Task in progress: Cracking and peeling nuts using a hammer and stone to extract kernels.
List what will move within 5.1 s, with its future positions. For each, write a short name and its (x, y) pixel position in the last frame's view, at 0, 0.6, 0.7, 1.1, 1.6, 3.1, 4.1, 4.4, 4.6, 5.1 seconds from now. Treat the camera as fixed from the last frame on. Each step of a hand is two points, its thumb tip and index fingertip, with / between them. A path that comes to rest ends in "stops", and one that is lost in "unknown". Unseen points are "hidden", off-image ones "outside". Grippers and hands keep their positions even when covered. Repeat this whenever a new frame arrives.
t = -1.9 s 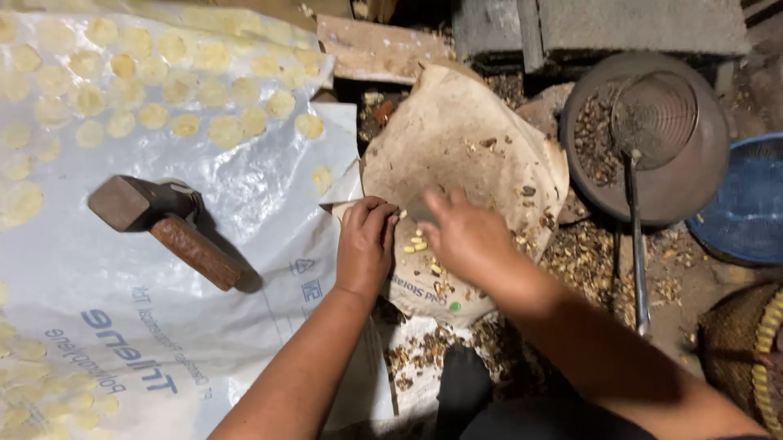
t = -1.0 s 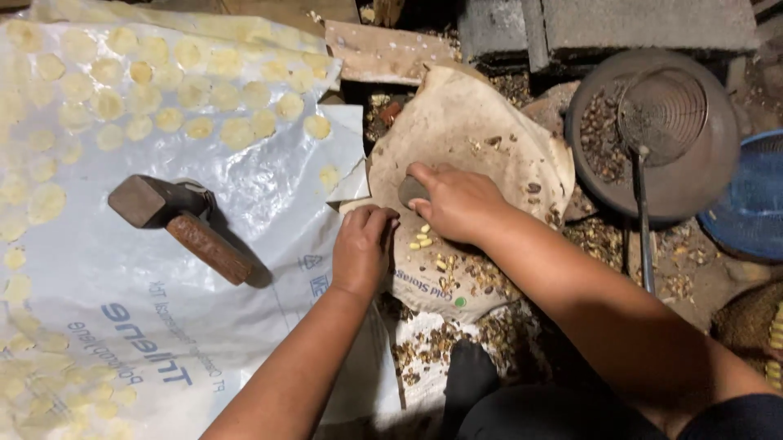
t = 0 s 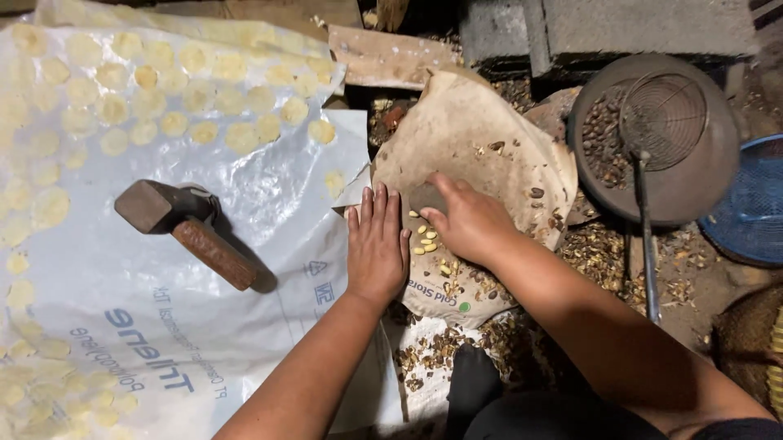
rounded grey stone: (426, 198) (505, 176) (506, 186) stops
square-headed hammer with wooden handle: (186, 229) (186, 229) (186, 229) (186, 229) (186, 229) (186, 229) (204, 209) (151, 75) (167, 143) (155, 116)
left hand: (407, 226)/(394, 188) (407, 238)/(406, 216) (423, 245)/(420, 235) (430, 249)/(433, 238) (417, 226)/(415, 214) (436, 225)/(456, 220) (163, 175)/(170, 160) (196, 155)/(187, 150) (149, 162)/(145, 156) (166, 160)/(159, 157)
right hand: (428, 211)/(428, 177) (476, 215)/(472, 193) (452, 227)/(450, 220) (460, 227)/(459, 224) (438, 242)/(433, 233) (517, 235)/(502, 210) (196, 222)/(231, 212) (150, 126)/(189, 131) (174, 161)/(214, 149) (159, 144)/(201, 139)

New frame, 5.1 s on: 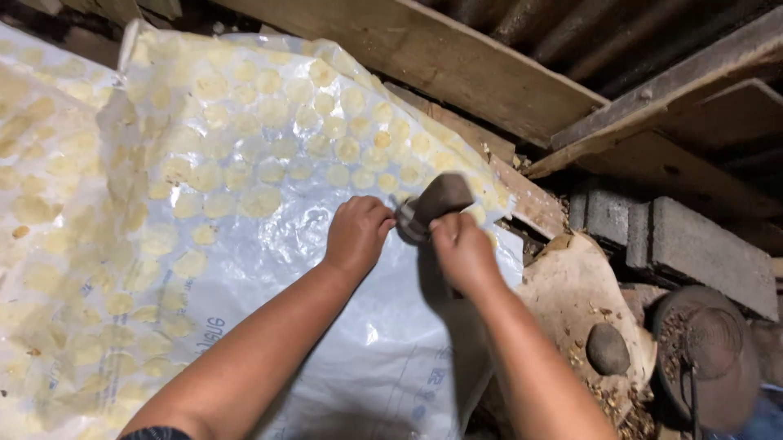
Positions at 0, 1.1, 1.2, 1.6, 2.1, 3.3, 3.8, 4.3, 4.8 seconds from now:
square-headed hammer with wooden handle: (438, 208) (429, 205) (424, 212) (411, 200) (401, 203) (381, 176) (428, 144) (384, 163) (418, 100)
left hand: (391, 225)/(388, 221) (360, 222)/(356, 217) (373, 221)/(367, 216) (363, 211)/(355, 210) (337, 216)/(339, 209) (310, 230)/(318, 220) (333, 206)/(338, 176) (307, 233)/(309, 224) (324, 209)/(316, 174)
right hand: (428, 228)/(448, 232) (421, 230)/(443, 229) (417, 230)/(439, 233) (411, 220)/(436, 208) (398, 225)/(420, 222) (369, 210)/(395, 205) (394, 187)/(410, 179) (369, 197)/(398, 200) (396, 158)/(411, 154)

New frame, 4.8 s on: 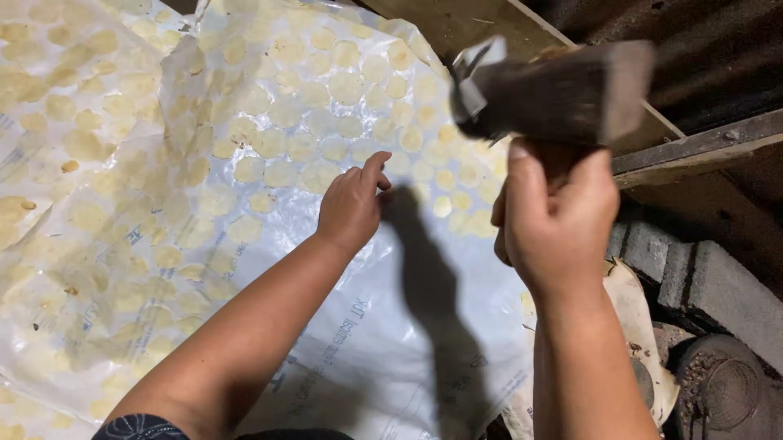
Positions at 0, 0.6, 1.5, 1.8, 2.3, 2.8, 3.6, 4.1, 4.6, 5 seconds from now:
square-headed hammer with wooden handle: (551, 104) (424, 154) (370, 176) (379, 136) (370, 169) (443, 329) (467, 321) stops
left hand: (384, 195)/(386, 159) (352, 227)/(349, 212) (310, 199)/(313, 180) (298, 194)/(309, 172) (301, 201)/(308, 168) (354, 171)/(353, 138) unknown
right hand: (512, 161)/(528, 159) (412, 188)/(437, 193) (366, 196)/(390, 194) (372, 171)/(399, 169) (363, 199)/(388, 196) (439, 359)/(461, 333) (479, 357)/(493, 344) (590, 396)/(594, 394) outside/(476, 434) (502, 400)/(511, 383)

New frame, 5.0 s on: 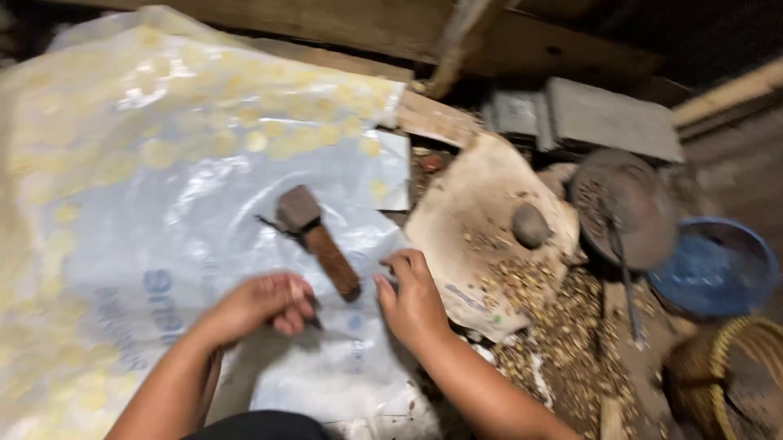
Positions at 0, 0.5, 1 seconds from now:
square-headed hammer with wooden handle: (316, 238) (330, 222) (251, 133)
left hand: (298, 290)/(306, 290) (237, 191)/(237, 182) (225, 176)/(217, 154)
right hand: (375, 282)/(380, 265) (327, 245)/(347, 238) (256, 168)/(277, 161)

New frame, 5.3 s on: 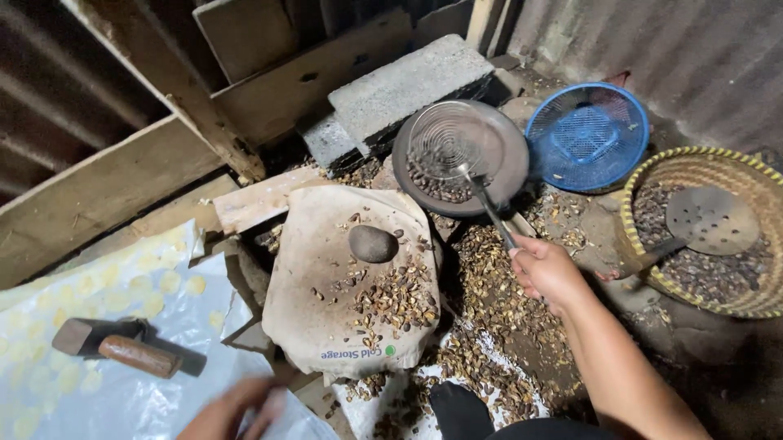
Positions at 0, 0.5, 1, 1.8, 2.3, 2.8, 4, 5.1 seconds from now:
rounded grey stone: (372, 243) (372, 243) (372, 243) (378, 271) (346, 279) (348, 280) (324, 280) (314, 289)
long-handled wire strainer: (460, 165) (444, 188) (467, 166) stops
right hand: (518, 256)/(514, 238) (521, 286)/(506, 254) (383, 250)/(376, 213) (376, 276)/(381, 251) (341, 288)/(344, 263) (347, 295)/(342, 270) (326, 292)/(324, 265) (317, 300)/(313, 277)

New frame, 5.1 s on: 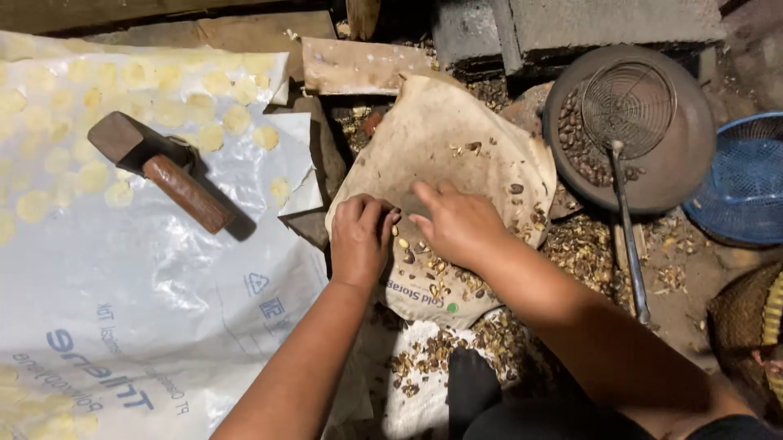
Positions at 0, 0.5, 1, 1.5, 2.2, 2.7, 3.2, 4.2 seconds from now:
rounded grey stone: (418, 204) (411, 209) (410, 204) (403, 189) (422, 190) (410, 199) (466, 179) (467, 188)
left hand: (400, 215)/(391, 208) (386, 218)/(385, 205) (393, 218)/(385, 204) (372, 228)/(372, 212) (379, 225)/(367, 193) (375, 228)/(382, 198) (494, 431)/(519, 380) (376, 244)/(380, 238)
right hand: (417, 218)/(419, 189) (411, 226)/(412, 190) (411, 218)/(414, 185) (405, 208)/(405, 177) (419, 212)/(422, 176) (414, 215)/(416, 182) (456, 218)/(448, 213) (416, 253)/(416, 245)

